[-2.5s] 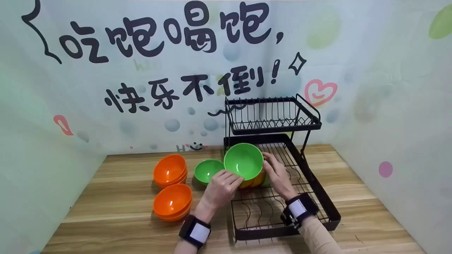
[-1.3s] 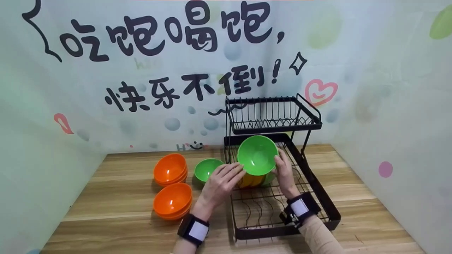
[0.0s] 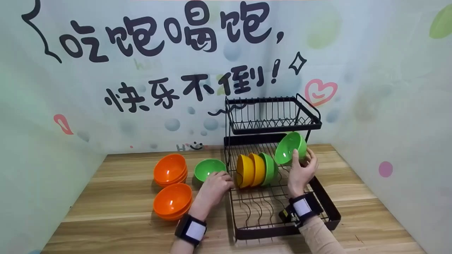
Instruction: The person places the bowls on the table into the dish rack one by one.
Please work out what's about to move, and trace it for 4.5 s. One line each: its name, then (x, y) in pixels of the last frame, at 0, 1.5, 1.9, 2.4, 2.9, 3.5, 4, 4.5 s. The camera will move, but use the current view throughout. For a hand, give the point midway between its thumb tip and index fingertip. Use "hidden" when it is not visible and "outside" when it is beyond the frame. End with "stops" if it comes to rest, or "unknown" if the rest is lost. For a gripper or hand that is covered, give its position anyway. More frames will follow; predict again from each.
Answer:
green plastic bowl: (290, 149) (281, 162) (279, 165) stops
left hand: (229, 181) (229, 182) (229, 182) (229, 182) (228, 180) (221, 172) (215, 175) (213, 179)
right hand: (300, 144) (282, 153) (280, 155) (279, 156) (279, 155) (279, 153) stops

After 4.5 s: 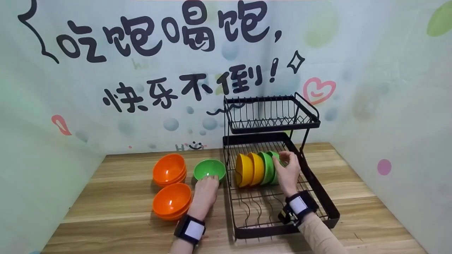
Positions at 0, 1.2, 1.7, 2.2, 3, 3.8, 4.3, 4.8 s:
green plastic bowl: (210, 171) (210, 178) (211, 172) (213, 169) (223, 163) (233, 161) (238, 163) (240, 164)
left hand: (213, 179) (213, 183) (216, 180) (219, 177) (224, 171) (232, 173) (235, 175) (238, 176)
right hand: (275, 150) (273, 150) (272, 149) (271, 150) (262, 152) (255, 154) stops

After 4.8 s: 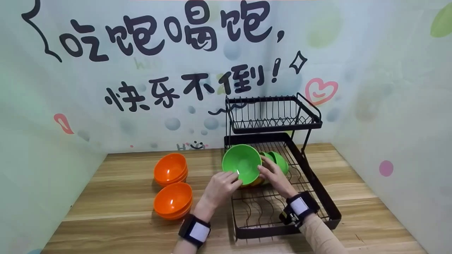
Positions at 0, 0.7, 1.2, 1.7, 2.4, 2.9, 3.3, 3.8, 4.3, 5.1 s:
green plastic bowl: (242, 164) (244, 163) (249, 160) (255, 154) (261, 152) (269, 151) (283, 151) (297, 150) (302, 153) (295, 160)
left hand: (239, 176) (240, 175) (239, 173) (237, 175) (229, 181) stops
right hand: (257, 156) (258, 156) (264, 153) (269, 149) (275, 147) (283, 145) (296, 145) (306, 147) (304, 146) (296, 152)

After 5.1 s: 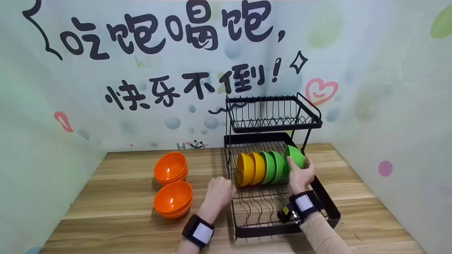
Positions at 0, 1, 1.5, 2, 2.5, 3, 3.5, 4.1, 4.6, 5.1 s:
green plastic bowl: (295, 159) (288, 165) stops
left hand: (228, 183) (228, 183) (228, 183) (228, 183) (228, 182) (229, 182) (223, 177) (196, 174) (191, 180) (192, 178)
right hand: (296, 152) (291, 155) (289, 155) (289, 155) (289, 152) (285, 150) (284, 152) stops

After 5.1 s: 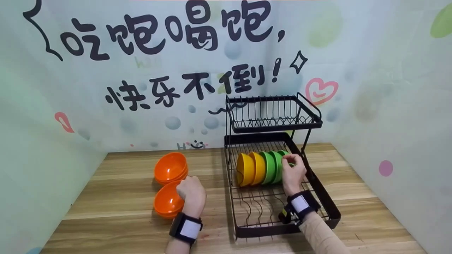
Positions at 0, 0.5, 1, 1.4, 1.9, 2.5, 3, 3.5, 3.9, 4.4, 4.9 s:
orange plastic bowl: (172, 197) (173, 195) (176, 186) (183, 177) (199, 166) (217, 164) (232, 164) (241, 164) (242, 165) (247, 165) (249, 168)
left hand: (192, 179) (194, 177) (197, 176) (202, 170) (216, 166) (230, 170) (240, 174) (246, 177) (248, 178) (246, 177) (233, 174)
right hand: (282, 153) (282, 152) (282, 153) (278, 151) (271, 151) (262, 152) (257, 154) (257, 154) (257, 155) (260, 154) (262, 153)

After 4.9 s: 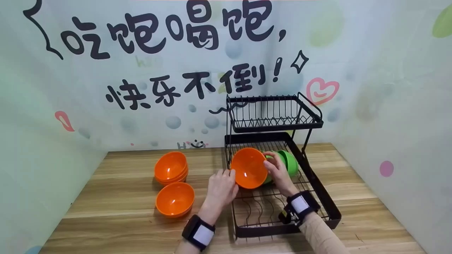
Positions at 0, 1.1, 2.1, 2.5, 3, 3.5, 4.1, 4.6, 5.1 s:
orange plastic bowl: (249, 168) (251, 170) (256, 196) (255, 200) stops
left hand: (233, 174) (228, 183) (229, 184) (229, 184) (229, 184) (229, 184) (202, 178) (195, 186) (194, 187)
right hand: (263, 153) (262, 151) (251, 174) (249, 177) (252, 178) (251, 176) (254, 168) (254, 164) (253, 163)

